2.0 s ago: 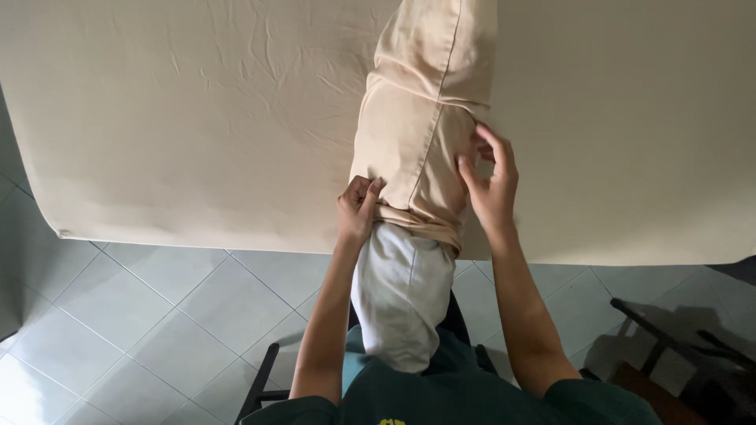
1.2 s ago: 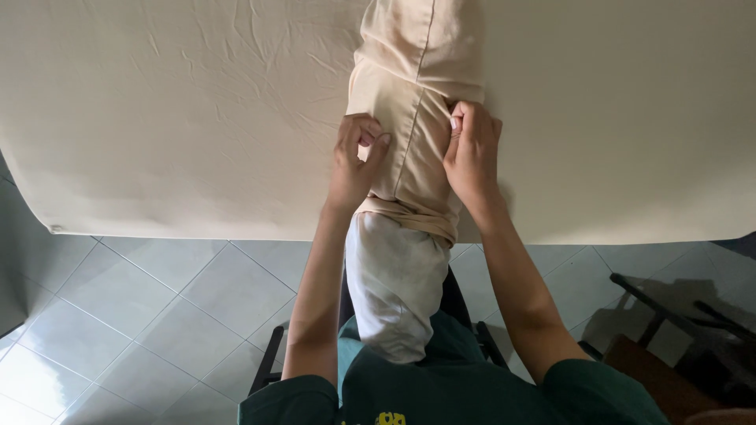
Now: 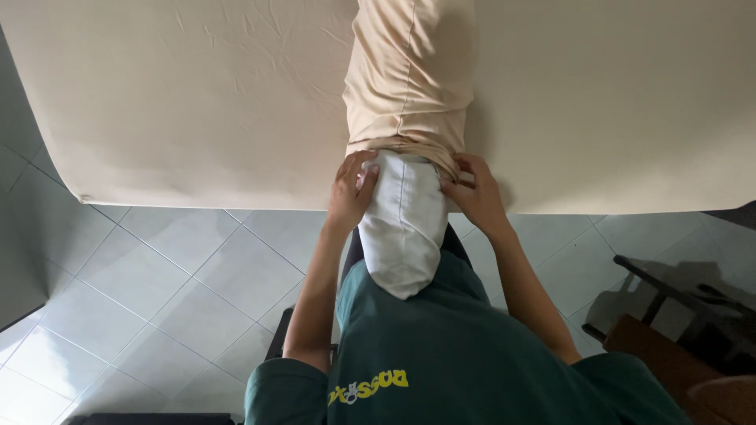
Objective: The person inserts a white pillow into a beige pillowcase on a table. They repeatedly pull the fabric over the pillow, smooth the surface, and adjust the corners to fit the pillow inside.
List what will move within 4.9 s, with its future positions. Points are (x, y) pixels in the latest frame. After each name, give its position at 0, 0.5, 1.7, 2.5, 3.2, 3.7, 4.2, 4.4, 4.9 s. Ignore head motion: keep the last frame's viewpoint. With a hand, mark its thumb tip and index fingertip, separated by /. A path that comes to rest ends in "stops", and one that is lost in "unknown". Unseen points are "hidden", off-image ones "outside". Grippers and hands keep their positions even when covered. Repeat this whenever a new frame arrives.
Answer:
beige pillowcase: (409, 68) (413, 86) (406, 145) (383, 117) (408, 52) (402, 55) (401, 70) (404, 63) (409, 69)
white pillow: (403, 222) (404, 225) (391, 277) (376, 228) (434, 204) (425, 202) (422, 215) (422, 213) (427, 211)
left hand: (377, 169)/(377, 157) (397, 157)/(400, 156) (396, 216)/(385, 221) (447, 216)/(439, 192) (322, 86)/(317, 89) (304, 54)/(319, 58) (344, 97)/(355, 99) (352, 110)/(360, 119) (313, 75)/(323, 65)
right hand: (437, 180)/(454, 157) (445, 164)/(444, 186) (409, 275)/(430, 276) (463, 229)/(462, 220) (431, 67)/(455, 19) (446, 72)/(445, 77) (397, 114)/(396, 110) (387, 88)/(390, 74) (428, 115)/(432, 110)

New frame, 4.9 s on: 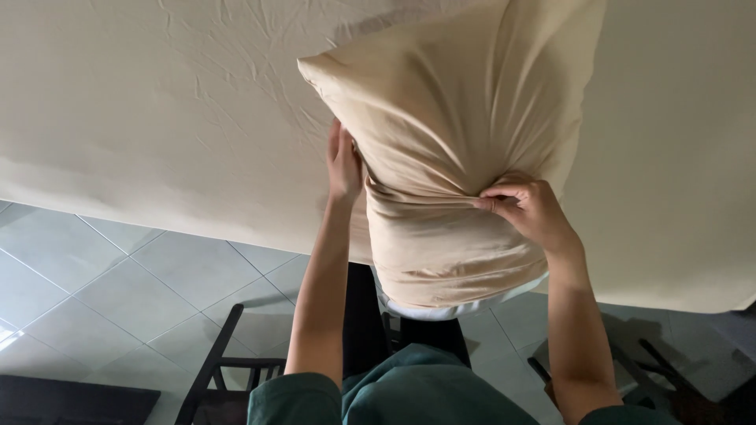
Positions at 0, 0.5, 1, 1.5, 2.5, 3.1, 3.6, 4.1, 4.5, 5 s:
beige pillowcase: (461, 144) (475, 153) (472, 143) (487, 139) (498, 135) (466, 144) (386, 186) (369, 172) (352, 177) (359, 159)
white pillow: (455, 309) (468, 313) (483, 306) (506, 302) (512, 305) (499, 335) (399, 391) (362, 371) (343, 358) (350, 320)
left hand: (344, 120)/(357, 107) (384, 161)/(401, 166) (379, 148)/(366, 140) (464, 163)/(419, 124) (552, 151)/(548, 142) (456, 157)/(422, 113) (369, 190)/(355, 206) (360, 205)/(347, 218) (333, 242)/(323, 253) (349, 215)/(344, 210)
right hand: (476, 205)/(480, 199) (553, 149)/(548, 134) (545, 162)/(536, 152) (589, 94)/(585, 91) (578, 181)/(567, 188) (539, 239)/(522, 254) (447, 193)/(453, 155) (414, 148)/(416, 148) (394, 218)/(393, 216) (399, 190)/(404, 182)

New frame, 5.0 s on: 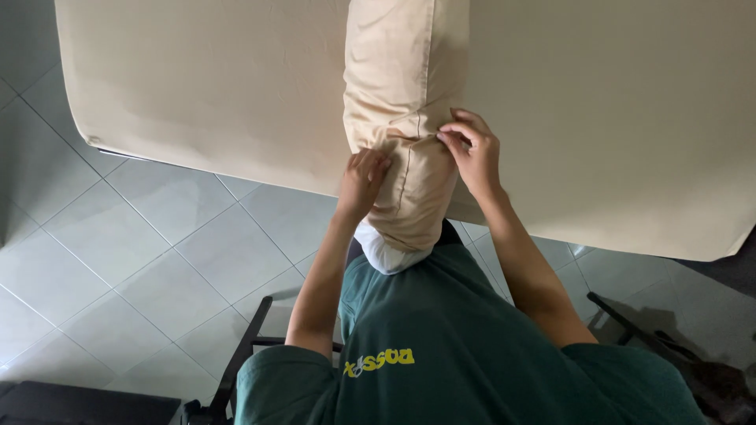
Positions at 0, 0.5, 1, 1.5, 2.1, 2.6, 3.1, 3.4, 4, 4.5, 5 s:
beige pillowcase: (404, 109) (398, 113) (380, 119) (399, 110) (460, 85) (472, 90) (476, 97) (485, 97) (464, 90) (491, 90) (492, 92)
white pillow: (387, 255) (391, 253) (383, 257) (399, 254) (474, 213) (471, 229) (463, 235) (472, 234) (467, 227) stops
left hand: (390, 162)/(385, 159) (378, 194)/(375, 195) (397, 176)/(378, 154) (409, 177)/(398, 190) (420, 202)/(402, 169) (399, 147)/(384, 148) (390, 124)/(393, 134) (402, 134)/(408, 139) (346, 91)/(353, 88) (413, 48)/(434, 43) (413, 69)/(432, 60)
right hand: (439, 133)/(443, 127) (427, 183)/(432, 153) (420, 206)/(419, 204) (419, 208)/(411, 177) (523, 170)/(524, 162) (479, 114)/(486, 88) (462, 154)/(466, 140) (445, 115)/(447, 109) (422, 160)/(420, 156) (439, 66)/(447, 48) (439, 86)/(442, 81)

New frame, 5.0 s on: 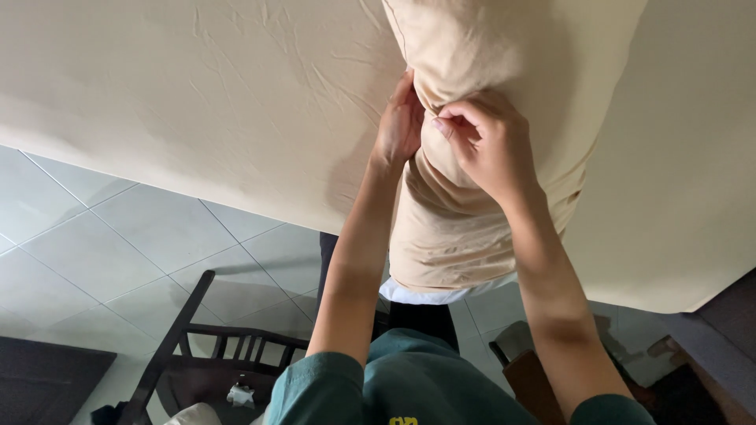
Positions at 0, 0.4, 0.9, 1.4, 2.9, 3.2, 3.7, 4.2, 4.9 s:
beige pillowcase: (502, 128) (489, 131) (473, 117) (472, 120) (384, 96) (388, 111) (366, 94) (373, 94) (357, 101)
white pillow: (446, 293) (453, 290) (456, 265) (436, 270) (331, 318) (334, 305) (346, 272) (352, 254) (345, 250)
left hand: (409, 74)/(433, 61) (390, 121)/(403, 115) (386, 175)/(383, 173) (381, 137)/(401, 146) (359, 141)/(342, 101) (355, 136)/(364, 127) (329, 144)/(330, 129) (329, 155)/(330, 158) (316, 159)/(317, 154)
right hand: (439, 121)/(444, 117) (409, 181)/(414, 178) (444, 173)/(454, 159) (467, 151)/(475, 144) (399, 134)/(403, 123) (392, 185)/(393, 174) (399, 166)/(414, 140) (383, 139)/(397, 137) (377, 168)/(381, 160)

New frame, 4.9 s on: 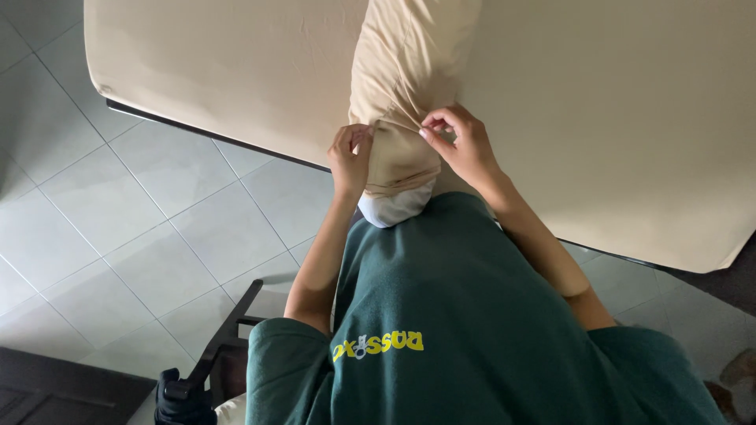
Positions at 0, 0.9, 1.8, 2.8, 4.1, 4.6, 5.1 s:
beige pillowcase: (405, 80) (408, 90) (399, 112) (389, 102) (354, 55) (346, 58) (367, 45)
white pillow: (393, 207) (397, 210) (398, 213) (395, 175) (399, 151) (385, 161) (419, 139)
left hand: (370, 132)/(369, 130) (362, 153)/(370, 151) (373, 183)/(369, 183) (389, 164)/(363, 147) (355, 143)/(333, 144) (403, 166)/(385, 154) (390, 129)/(381, 131)
right hand: (421, 132)/(425, 124) (428, 163)/(427, 155) (410, 183)/(414, 179) (409, 149)/(410, 149) (425, 97)/(426, 106) (402, 135)/(399, 112) (434, 86)/(428, 88)

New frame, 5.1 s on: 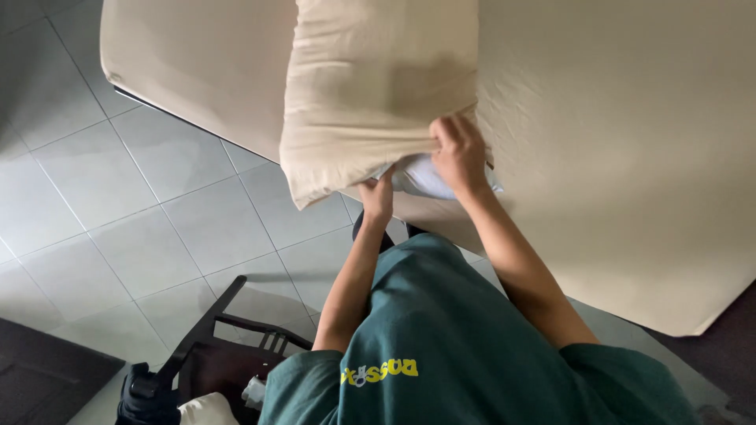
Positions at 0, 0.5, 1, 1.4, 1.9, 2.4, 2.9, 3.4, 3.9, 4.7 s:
beige pillowcase: (380, 83) (361, 57) (353, 78) (372, 75) (384, 81) (370, 92) (408, 88) (451, 87) (502, 128) (500, 140)
white pillow: (419, 177) (408, 118) (398, 154) (411, 147) (382, 161) (384, 212) (423, 224) (412, 209) (441, 223) (476, 240)
left hand: (392, 163)/(383, 163) (449, 151)/(403, 131) (416, 162)/(379, 131) (296, 164)/(270, 163) (347, 128)/(338, 127) (355, 113)/(327, 100) (405, 149)/(388, 139) (464, 124)/(460, 130) (477, 206)/(486, 187) (477, 187)/(485, 178)
right hand: (440, 130)/(434, 132) (473, 121)/(462, 113) (443, 136)/(438, 141) (508, 118)/(505, 130) (413, 169)/(418, 120) (360, 189)/(356, 197) (414, 154)/(400, 139) (502, 163)/(502, 147) (549, 240)/(547, 223) (507, 244)/(496, 257)

